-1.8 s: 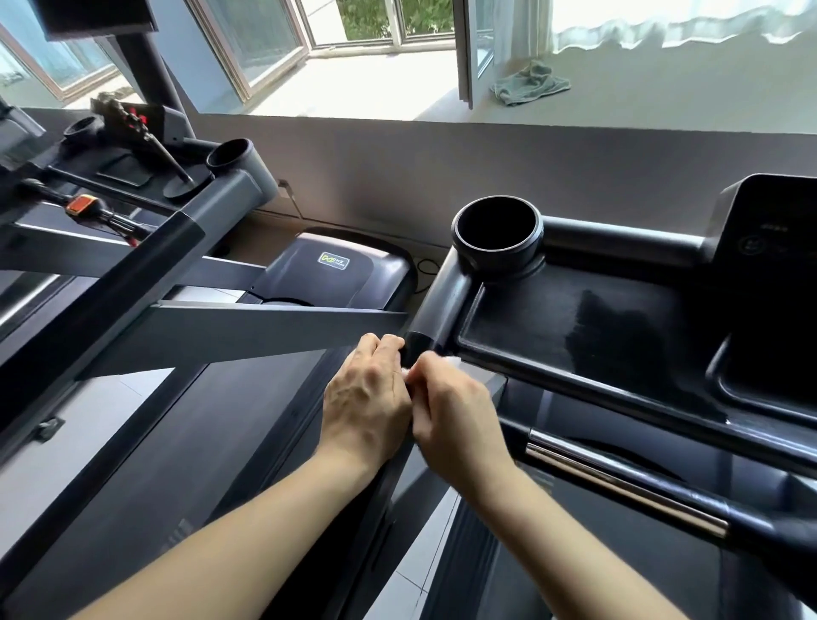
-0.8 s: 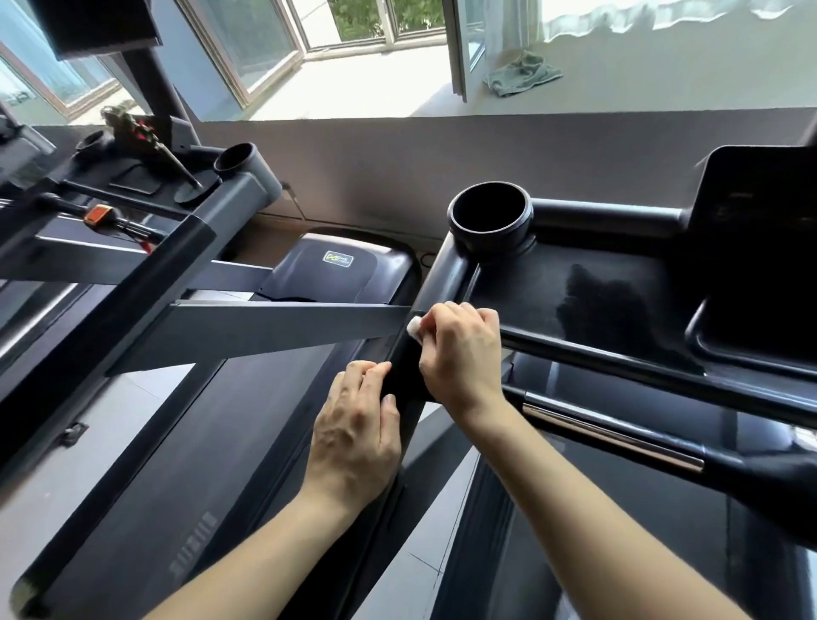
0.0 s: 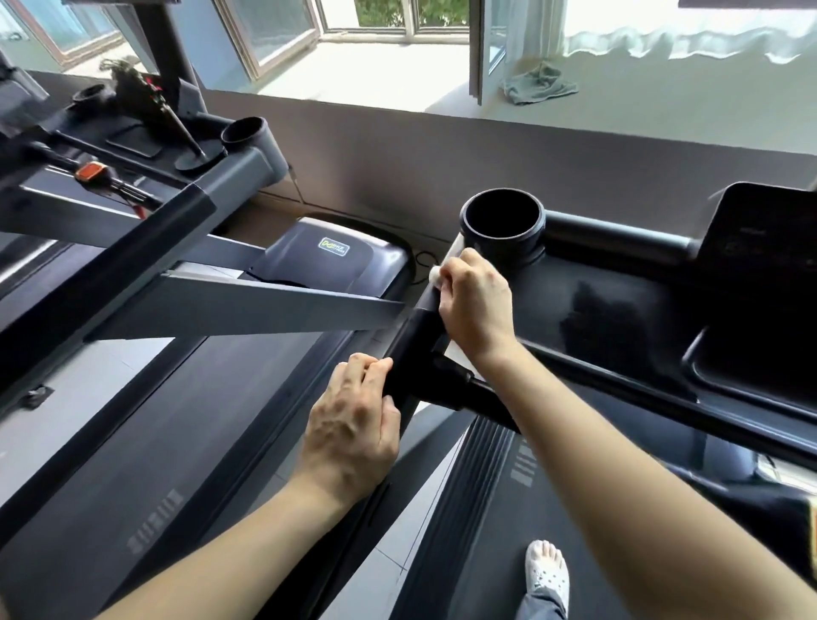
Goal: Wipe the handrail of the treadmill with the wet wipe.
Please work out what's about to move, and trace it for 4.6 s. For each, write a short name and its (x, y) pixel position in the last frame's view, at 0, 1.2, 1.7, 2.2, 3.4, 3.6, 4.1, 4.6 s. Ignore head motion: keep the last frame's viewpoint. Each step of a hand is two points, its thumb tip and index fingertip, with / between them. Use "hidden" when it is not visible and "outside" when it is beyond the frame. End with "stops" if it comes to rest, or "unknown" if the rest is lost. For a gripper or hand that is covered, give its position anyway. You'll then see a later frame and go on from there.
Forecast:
white wet wipe: (435, 276) (425, 330) (404, 376) (382, 405) (384, 402) (340, 464) (341, 460) (332, 473)
left hand: (388, 396)/(388, 366) (383, 392)/(385, 362) (378, 389)/(383, 365) (366, 388)/(373, 370) (341, 482)/(338, 428) (333, 481)/(336, 430) stops
right hand: (451, 275)/(452, 289) (437, 331)/(438, 342) (414, 382)/(408, 391) (397, 411)/(387, 417) (391, 375)/(391, 385) (349, 471)/(346, 468) (352, 464)/(348, 464) (338, 488)/(337, 480)

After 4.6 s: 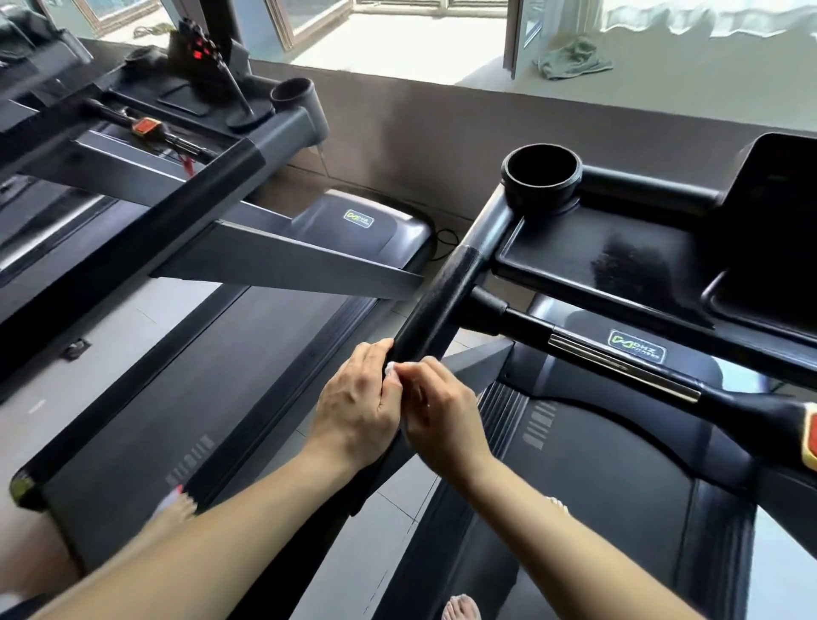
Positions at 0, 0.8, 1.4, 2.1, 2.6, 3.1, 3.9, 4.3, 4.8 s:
white wet wipe: (391, 368) (437, 326) (410, 372) (425, 392) (442, 351) (472, 326) (474, 345) (482, 273) (483, 260)
left hand: (394, 368)/(390, 343) (395, 371)/(391, 343) (395, 370)/(390, 342) (386, 372)/(380, 364) (388, 371)/(381, 370) stops
right hand: (396, 378)/(393, 375) (451, 318)/(441, 325) (423, 369)/(416, 372) (425, 372)/(424, 378) (443, 342)/(438, 341) (431, 350)/(447, 321) (437, 354)/(422, 338) (436, 318)/(443, 315) (482, 260)/(473, 268)

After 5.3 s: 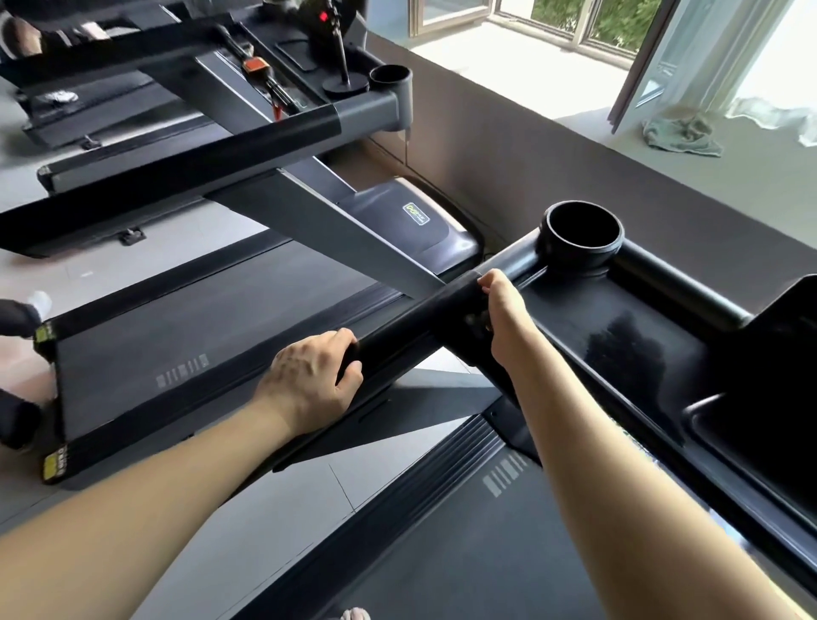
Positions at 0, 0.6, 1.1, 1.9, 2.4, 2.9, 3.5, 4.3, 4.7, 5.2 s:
white wet wipe: (482, 290) (477, 288) (523, 254) (407, 329) (398, 333) (404, 365) (409, 389) (388, 381) (408, 370) (420, 403)
left hand: (357, 360)/(348, 358) (357, 361)/(349, 357) (358, 361)/(348, 357) (356, 360)/(347, 357) (360, 357)/(348, 356) (382, 381)/(347, 357) (388, 385)/(346, 360) stops
right hand: (476, 280)/(468, 288) (409, 322)/(455, 294) (454, 273)/(505, 265) (405, 348)/(403, 342) (392, 353)/(390, 360) (397, 379)/(397, 389) (416, 398)/(410, 393) (405, 371)/(403, 376) (418, 367)/(421, 371) (417, 402)/(410, 404)

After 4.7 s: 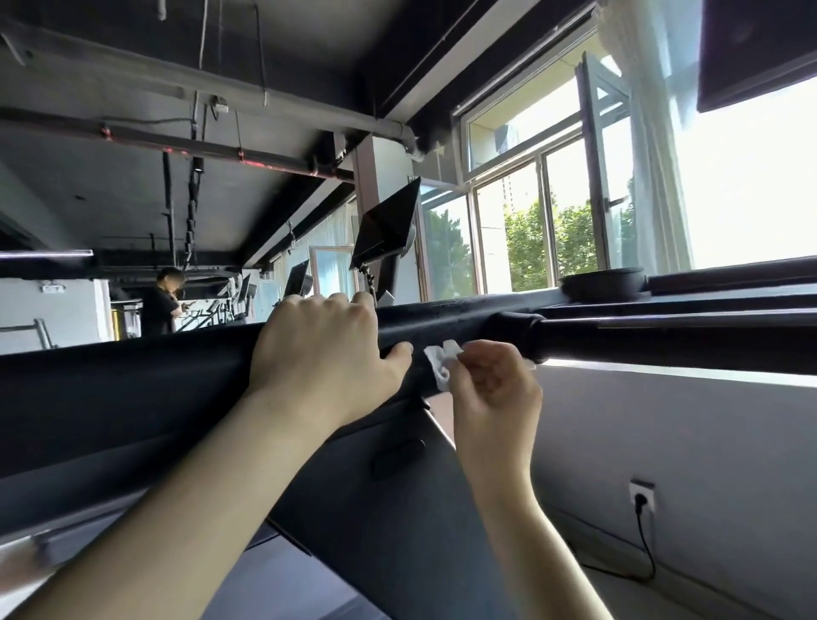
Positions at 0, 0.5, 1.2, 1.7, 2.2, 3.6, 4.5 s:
white wet wipe: (443, 362) (466, 386) (437, 357) (434, 363) (480, 360) (517, 363) (537, 347)
left hand: (411, 336)/(359, 319) (414, 333)/(365, 319) (412, 337)/(360, 322) (410, 339)/(361, 316) (407, 334)/(359, 309) (536, 364)/(542, 306) (546, 359)/(541, 300)
right hand: (456, 359)/(460, 350) (461, 390)/(451, 386) (449, 367)/(437, 362) (434, 383)/(423, 378) (483, 374)/(475, 361) (523, 362)/(519, 365) (551, 348)/(545, 353)

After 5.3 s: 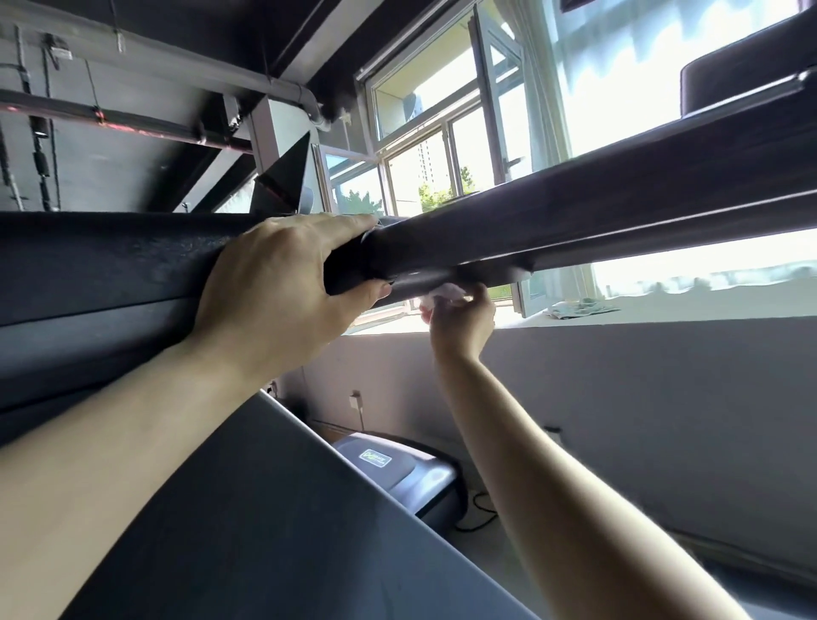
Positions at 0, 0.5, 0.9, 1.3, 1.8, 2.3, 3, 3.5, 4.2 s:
white wet wipe: (447, 294) (446, 277) (464, 274) (455, 277) (445, 272) (443, 289) (458, 273) (457, 270) (410, 281)
right hand: (442, 301)/(440, 296) (441, 288)/(435, 278) (473, 267)/(463, 278) (446, 283)/(447, 274) (393, 300)/(418, 277) (433, 307)/(436, 294) (452, 279)/(447, 291) (440, 281)/(444, 277) (411, 286)/(407, 285)

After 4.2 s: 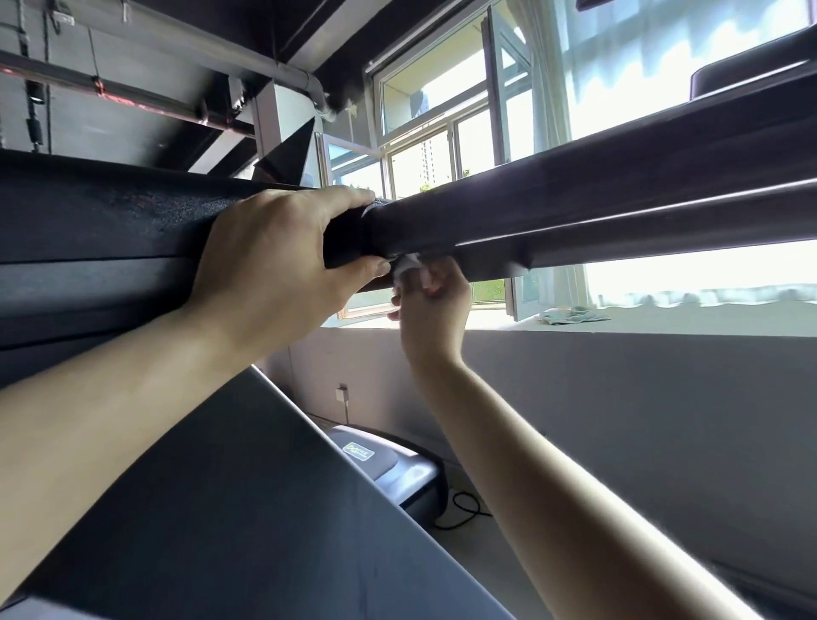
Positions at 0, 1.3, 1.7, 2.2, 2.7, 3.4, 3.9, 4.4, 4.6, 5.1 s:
white wet wipe: (408, 268) (405, 292) (381, 293) (338, 296) (244, 279) (223, 209) (256, 199) hidden hidden hidden
left hand: (390, 255)/(381, 194) (386, 257)/(381, 197) (384, 260)/(377, 189) (300, 211)/(353, 173) (151, 141)/(104, 198) (128, 120)/(110, 198) (111, 155)/(136, 184) (113, 157)/(141, 176) (112, 178)/(147, 188) (111, 198)/(110, 200)
right hand: (409, 274)/(406, 272) (401, 297)/(392, 294) (347, 314)/(335, 304) (333, 303)/(329, 292) (243, 270)/(240, 304) (241, 200)/(225, 222) (274, 193)/(263, 216) (325, 171)/(304, 165) (259, 222)/(242, 204) (387, 202)/(379, 194)

